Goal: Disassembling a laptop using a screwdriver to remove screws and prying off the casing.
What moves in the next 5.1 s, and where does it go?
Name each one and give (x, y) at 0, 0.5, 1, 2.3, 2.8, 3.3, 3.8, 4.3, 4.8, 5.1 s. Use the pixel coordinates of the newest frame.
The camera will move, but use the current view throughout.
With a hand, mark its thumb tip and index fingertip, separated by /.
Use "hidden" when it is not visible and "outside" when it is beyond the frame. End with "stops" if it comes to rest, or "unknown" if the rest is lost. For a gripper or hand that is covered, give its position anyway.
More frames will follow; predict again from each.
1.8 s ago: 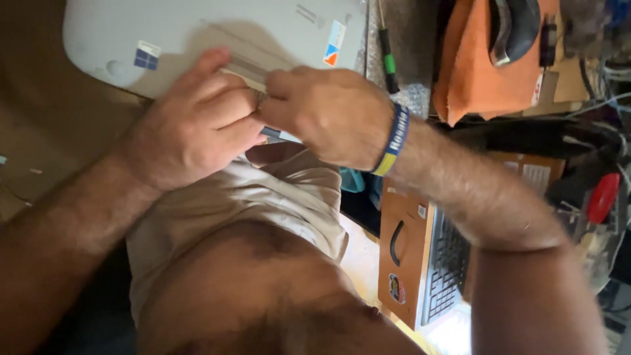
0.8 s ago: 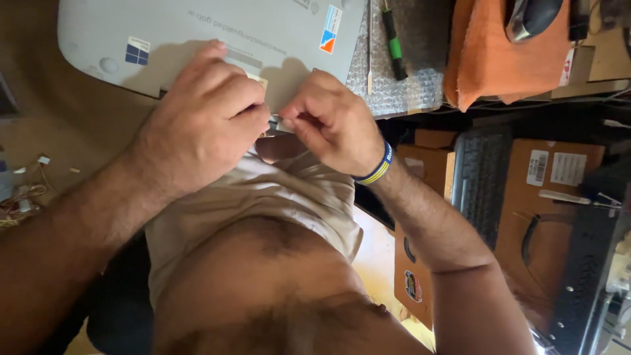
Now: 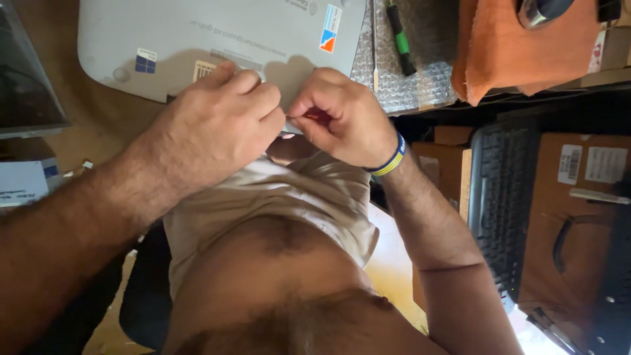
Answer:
grey laptop: (219, 37) (219, 37) (219, 37) (219, 37) (219, 37) (219, 37) (226, 10) outside outside outside
small red-handled screwdriver: (299, 117) (324, 112) (329, 109) (343, 109) (350, 108) (344, 106) (284, 83) (192, 79) (195, 85) (196, 88)
left hand: (254, 97)/(253, 125) (262, 105)/(256, 111) (259, 108)/(258, 114) outside outside unknown
right hand: (296, 114)/(298, 119) (307, 111)/(315, 110) (312, 110)/(319, 109) (329, 108)/(332, 106) (337, 111)/(338, 103) (330, 107)/(332, 100) (277, 84)/(274, 82) (196, 76)/(184, 74) (183, 75)/(199, 77) (171, 77)/(205, 82)

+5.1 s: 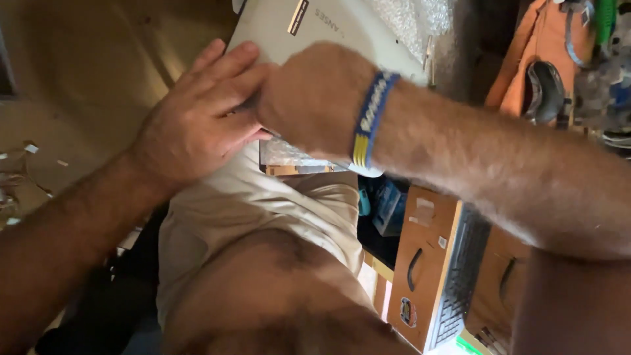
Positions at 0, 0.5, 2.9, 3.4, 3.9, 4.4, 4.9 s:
grey laptop: (330, 39) (330, 39) (330, 39) (312, 64) (323, 68) (326, 43) (337, 28)
small red-handled screwdriver: (304, 131) (300, 134) (427, 175) (406, 153) (425, 128) (419, 135) (412, 142)
left hand: (273, 123)/(275, 108) (274, 110)/(275, 113) outside (180, 7)/outside (231, 48)/(225, 44) (285, 132)/(280, 112) (319, 151)/(323, 151)
right hand: (276, 115)/(304, 125) (313, 141)/(308, 134) (425, 175)/(423, 171) (407, 159)/(403, 154) (427, 134)/(423, 131) outside/(440, 3) outside/(438, 20)

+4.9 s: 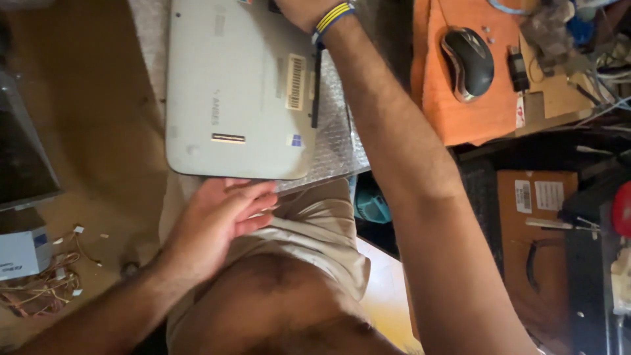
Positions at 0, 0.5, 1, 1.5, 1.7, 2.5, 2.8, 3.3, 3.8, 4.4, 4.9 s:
small red-handled screwdriver: (355, 153) (347, 163) (334, 178) (348, 177) (348, 178) (333, 171) (341, 172) (347, 172) (330, 159) (326, 157) hidden
left hand: (257, 188)/(269, 185) (280, 193)/(270, 181) (295, 181)/(295, 164) (306, 202)/(307, 157) (310, 198)/(305, 157) (315, 183)/(310, 157) (319, 189)/(319, 156) (317, 199)/(307, 169) (316, 198)/(308, 166) (313, 203)/(305, 161) (310, 206)/(303, 164)
right hand: (313, 4)/(331, 35) (343, 171)/(344, 162) (337, 186)/(336, 179) (345, 178)/(345, 171) (346, 180)/(343, 173) (337, 176)/(333, 168) (346, 176)/(341, 169) (348, 176)/(344, 168) (337, 166)/(336, 158) (342, 160)/(333, 157) (343, 155)/(333, 161)

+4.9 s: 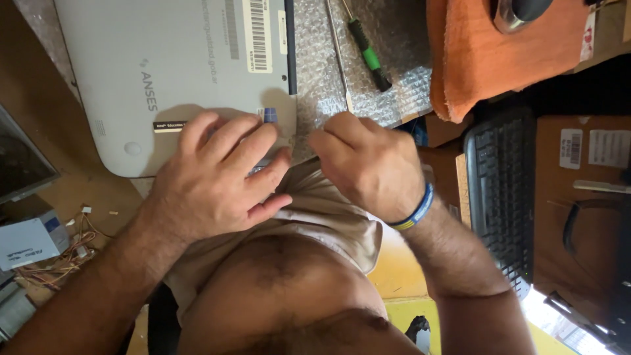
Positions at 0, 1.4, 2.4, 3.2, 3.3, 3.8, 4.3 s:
small red-handled screwdriver: hidden (303, 124) (306, 119) (308, 130) (304, 127) (317, 136) (295, 159)
left hand: (297, 199)/(279, 152) (302, 197)/(295, 163) (293, 209)/(281, 166) (289, 213)/(281, 167) (288, 213)/(280, 167) (281, 219)/(272, 175) (280, 204)/(264, 169)
right hand: (330, 135)/(318, 144) (286, 147)/(313, 123) (297, 136)/(319, 126) (292, 138)/(318, 134) (293, 138)/(314, 132) (300, 149)/(321, 120) (310, 171)/(302, 160)

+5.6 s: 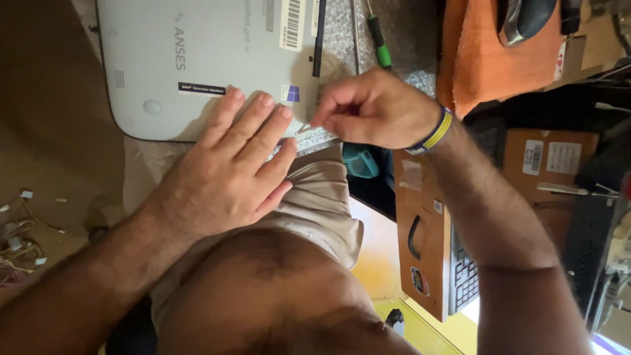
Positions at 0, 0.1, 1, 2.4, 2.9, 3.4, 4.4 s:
grey laptop: (212, 35) (212, 35) (212, 35) (212, 35) (212, 35) (212, 35) (239, 3)
small red-handled screwdriver: (314, 125) (317, 126) (301, 140) (349, 120) (356, 124) (349, 109) (363, 55)
left hand: (292, 182)/(293, 144) (292, 182)/(292, 144) (283, 167)/(283, 154) outside outside outside (144, 128)/(151, 76)
right hand: (323, 126)/(315, 128) (328, 126)/(314, 122) (312, 144)/(300, 141) (350, 126)/(346, 117) (356, 128)/(351, 121) (356, 122)/(351, 113) (374, 66)/(368, 61)

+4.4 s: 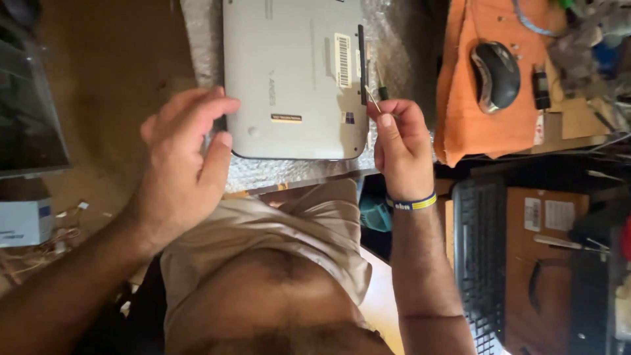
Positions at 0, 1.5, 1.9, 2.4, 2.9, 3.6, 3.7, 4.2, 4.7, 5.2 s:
small red-handled screwdriver: (378, 108) (274, 162) (301, 147) (286, 164) (277, 159) (307, 148) (306, 149) (284, 158) (303, 147) (306, 149)
left hand: (221, 138)/(235, 106) (264, 179)/(264, 166) (261, 178)/(267, 164) (268, 179)/(267, 160) (271, 182)/(267, 169) (270, 157)/(264, 159) (270, 160)/(262, 166) (272, 168)/(268, 154) (275, 180)/(269, 155) (270, 161)/(264, 168)
right hand: (385, 116)/(382, 113) (282, 172)/(285, 182) (295, 149)/(296, 157) (300, 162)/(303, 169) (275, 165)/(285, 177) (301, 148)/(300, 156) (303, 149)/(301, 158) (298, 162)/(302, 168) (299, 149)/(305, 159) (309, 153)/(308, 159)

